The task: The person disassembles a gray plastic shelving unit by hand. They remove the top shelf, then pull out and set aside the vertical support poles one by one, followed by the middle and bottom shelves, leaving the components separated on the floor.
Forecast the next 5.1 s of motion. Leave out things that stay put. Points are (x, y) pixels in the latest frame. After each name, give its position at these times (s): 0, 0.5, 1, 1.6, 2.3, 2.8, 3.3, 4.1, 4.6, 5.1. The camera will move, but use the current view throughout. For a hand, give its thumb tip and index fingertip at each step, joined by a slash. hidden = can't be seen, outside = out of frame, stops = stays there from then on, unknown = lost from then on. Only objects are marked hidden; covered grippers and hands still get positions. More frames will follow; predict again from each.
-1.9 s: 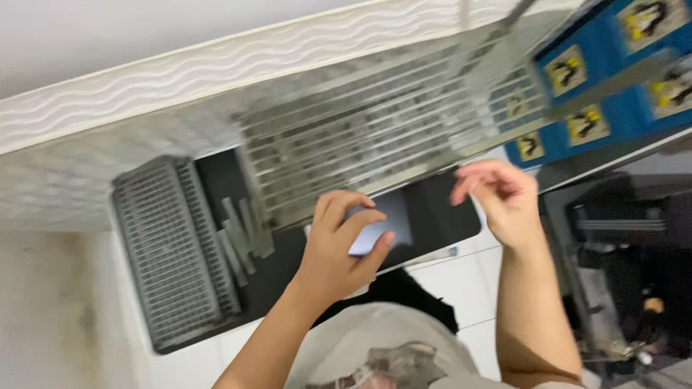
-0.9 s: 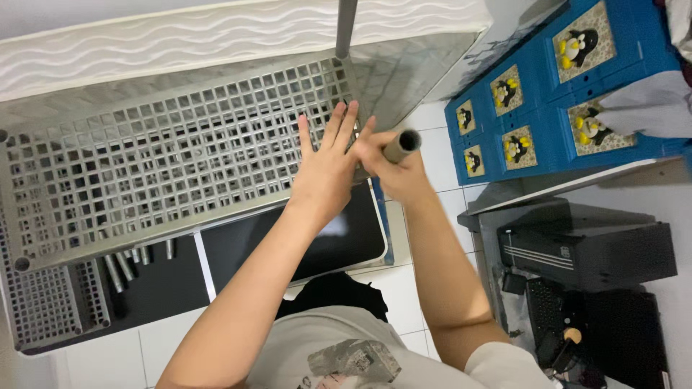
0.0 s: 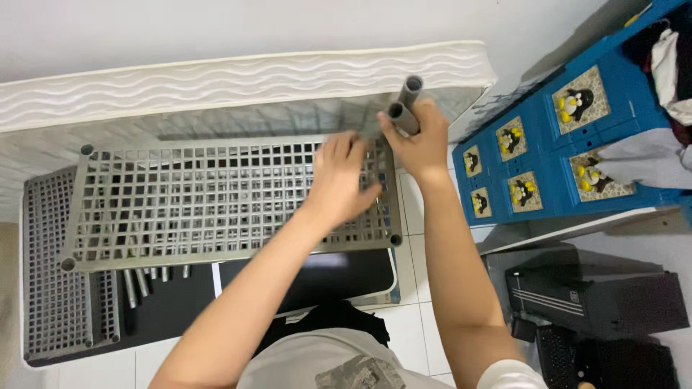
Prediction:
olive-gray plastic grid shelf: (232, 201) (236, 198) (232, 199) (251, 221) (251, 221) (251, 221) (251, 221) (251, 221) (261, 213) (222, 220)
gray plastic shelving unit: (249, 211) (249, 211) (249, 211) (249, 211) (249, 211) (249, 211) (249, 211) (249, 211) (262, 224) (261, 223)
gray support pole: (403, 118) (415, 121) (406, 124) (380, 124) (69, 300) (65, 346) (115, 270) hidden hidden hidden
gray support pole: (404, 99) (404, 110) (409, 110) (400, 130) (197, 252) (139, 320) (160, 255) hidden hidden hidden
left hand: (381, 193)/(369, 145) (403, 195)/(371, 135) (405, 199)/(369, 137) (364, 175)/(359, 151) (187, 317)/(176, 270) (131, 369)/(127, 342) (103, 348)/(106, 335) (190, 289)/(182, 263) (174, 292)/(185, 269) (142, 199)/(169, 193)
right hand: (380, 114)/(393, 111) (377, 121)/(384, 127) (373, 122)/(383, 129) (379, 110)/(374, 110) (131, 311)/(141, 276) (111, 338)/(124, 328) (142, 268)/(162, 259) (264, 296)/(274, 278) (255, 286)/(255, 282) (56, 216)/(64, 195)

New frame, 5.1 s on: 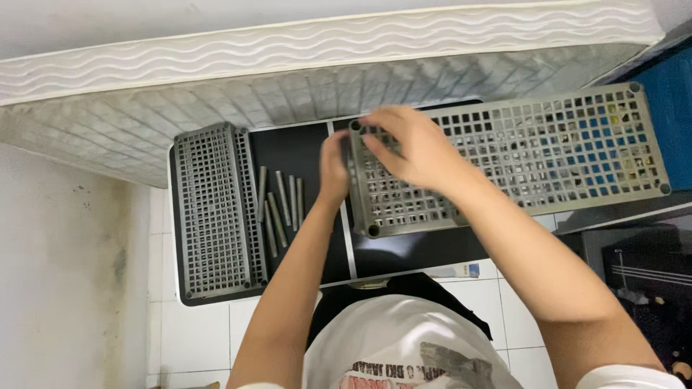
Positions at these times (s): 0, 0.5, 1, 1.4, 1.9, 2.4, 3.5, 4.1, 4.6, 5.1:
olive-gray plastic grid shelf: (508, 160) (503, 176) (497, 174) (502, 177) (493, 165) (517, 152) (529, 153) (647, 159) (559, 165) outside
gray plastic shelving unit: (470, 175) (475, 191) (466, 190) (471, 192) (459, 185) (481, 169) (491, 169) outside (567, 177) (652, 175)
left hand: (333, 147)/(349, 144) (360, 129)/(369, 142) (361, 135)/(365, 142) (365, 142)/(364, 149) (353, 132)/(362, 140) (351, 206)/(354, 183) (392, 230)/(386, 208) (603, 223)/(609, 193) (637, 214)/outside (638, 209)/(686, 186)
right hand: (371, 144)/(370, 123) (349, 130)/(369, 129) (350, 134)/(368, 133) (354, 137)/(373, 136) (349, 126)/(369, 128) (396, 234)/(388, 185) (436, 233)/(432, 203) (649, 212)/(685, 184) (577, 206)/(575, 190) (588, 205)/(589, 187)

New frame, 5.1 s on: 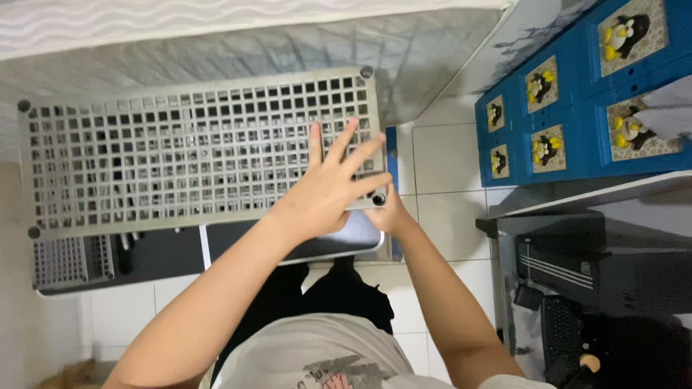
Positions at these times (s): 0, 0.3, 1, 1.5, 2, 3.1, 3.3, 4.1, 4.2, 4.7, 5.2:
olive-gray plastic grid shelf: (203, 153) (202, 143) (228, 126) (269, 118) (256, 139) (230, 137) (231, 141) (201, 123) (198, 129) (196, 133) (15, 233)
gray plastic shelving unit: (227, 168) (225, 160) (232, 154) (250, 151) (252, 157) (242, 155) (244, 157) (251, 169) stops
left hand: (341, 203)/(385, 178) (341, 205)/(385, 177) (337, 203)/(385, 183) (345, 208)/(394, 183) (402, 119)/(390, 77) (394, 122)/(367, 101) (394, 123)/(369, 100) (395, 81)/(362, 38) (395, 86)/(363, 44) (308, 129)/(286, 63) (68, 300)/(28, 271)
right hand: (356, 192)/(355, 173) (347, 190)/(358, 177) (344, 203)/(351, 189) (355, 216)/(358, 202) (362, 122)/(372, 91) (355, 119)/(356, 116) (367, 101)/(362, 108) (407, 117)/(418, 84) (418, 127)/(431, 92) (399, 136)/(389, 129) (204, 170)/(200, 157)

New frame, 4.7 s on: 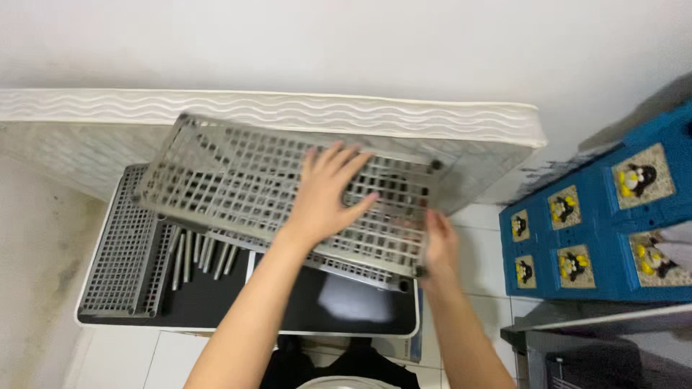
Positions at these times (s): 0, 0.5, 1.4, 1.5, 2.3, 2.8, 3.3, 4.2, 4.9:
olive-gray plastic grid shelf: (290, 194) (160, 247) (59, 328) (94, 308) (99, 277) (98, 268) stops
gray plastic shelving unit: (308, 232) (308, 232) (308, 232) (308, 232) (308, 232) (308, 232) (300, 260) (303, 232) (286, 218)
gray support pole: hidden hidden (133, 262) (133, 262) (133, 262) (133, 262) (154, 275) (175, 292) (124, 260)
left hand: (372, 200)/(365, 157) (140, 321)/(127, 286) (44, 339)/(55, 350) (55, 326)/(64, 341) (103, 322)/(83, 291) (156, 306)/(151, 277) (223, 289)/(226, 271) (244, 294)/(249, 291) (237, 303)/(234, 279)
right hand: (431, 216)/(421, 211) (294, 219)/(289, 211) (83, 244)/(89, 255) (92, 271)/(116, 277) (126, 355)/(143, 319) (167, 300)/(167, 299) (162, 273)/(174, 269) (178, 279)/(184, 295) (131, 266)/(140, 259)

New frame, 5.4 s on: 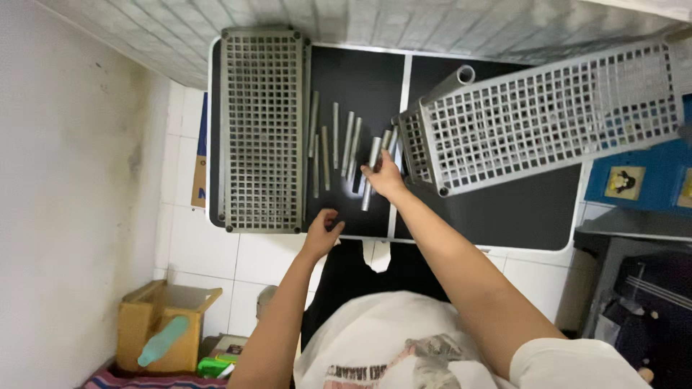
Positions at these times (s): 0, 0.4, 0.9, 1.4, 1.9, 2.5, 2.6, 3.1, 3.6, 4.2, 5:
gray plastic shelving unit: (546, 119) (546, 119) (546, 119) (527, 123) (524, 199) (534, 189) stops
gray support pole: (371, 173) (369, 153) (367, 146) stops
gray support pole: (448, 86) (448, 86) (448, 86) (448, 86) (448, 86) (455, 119) (457, 119) (462, 118) (461, 124) (456, 116) (385, 158)
left hand: (342, 224)/(334, 213) (335, 229)/(328, 217) (342, 223)/(336, 213) (414, 154)/(409, 146) (407, 172)/(401, 170) (447, 156)/(427, 131) (451, 159)/(429, 133) (449, 163)/(424, 132) (444, 166)/(425, 131) (446, 165)/(416, 127) (372, 193)/(370, 185)
right hand: (363, 167)/(378, 151) (355, 175)/(373, 156) (351, 185)/(354, 166) (485, 172)/(509, 147) (497, 194)/(506, 183) (414, 111)/(419, 131) (422, 107)/(422, 131) (423, 110)/(424, 129) (427, 113)/(428, 133) (430, 96)/(420, 122) (375, 167)/(384, 136)

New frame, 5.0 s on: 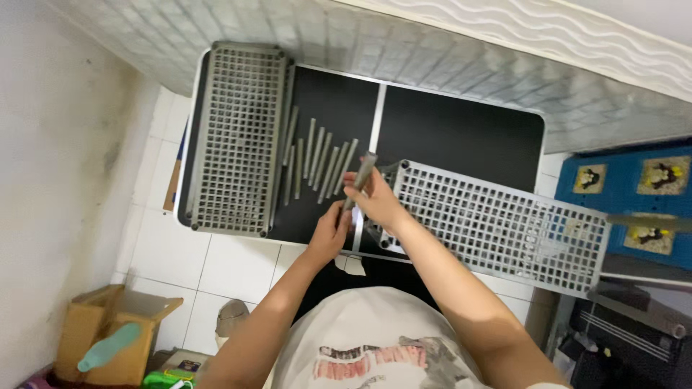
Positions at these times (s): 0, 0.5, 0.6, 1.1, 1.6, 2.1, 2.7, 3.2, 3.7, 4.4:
gray plastic shelving unit: (492, 229) (492, 229) (492, 229) (528, 222) (539, 257) (553, 253) (568, 256) (573, 259) (594, 252) (572, 245)
gray support pole: (359, 182) (315, 139) (314, 136) (324, 142) stops
gray support pole: (643, 306) (643, 306) (643, 306) (643, 306) (643, 306) (589, 303) (597, 306) (601, 307) (619, 294) (633, 291)
left hand: (346, 212)/(346, 204) (322, 168)/(301, 155) (325, 172)/(304, 155) (415, 204)/(411, 182) (535, 296)/(544, 262) (533, 286)/(569, 255) (531, 282)/(568, 252) (532, 283)/(569, 251) (558, 274)/(576, 239) (557, 272)/(576, 235)
right hand: (350, 189)/(362, 159) (368, 217)/(365, 204) (386, 215)/(381, 205) (430, 214)/(451, 187) (632, 328)/(685, 341) (596, 288)/(588, 293) (603, 290)/(596, 296) (599, 296)/(602, 306) (632, 280)/(622, 291) (643, 278)/(630, 291)

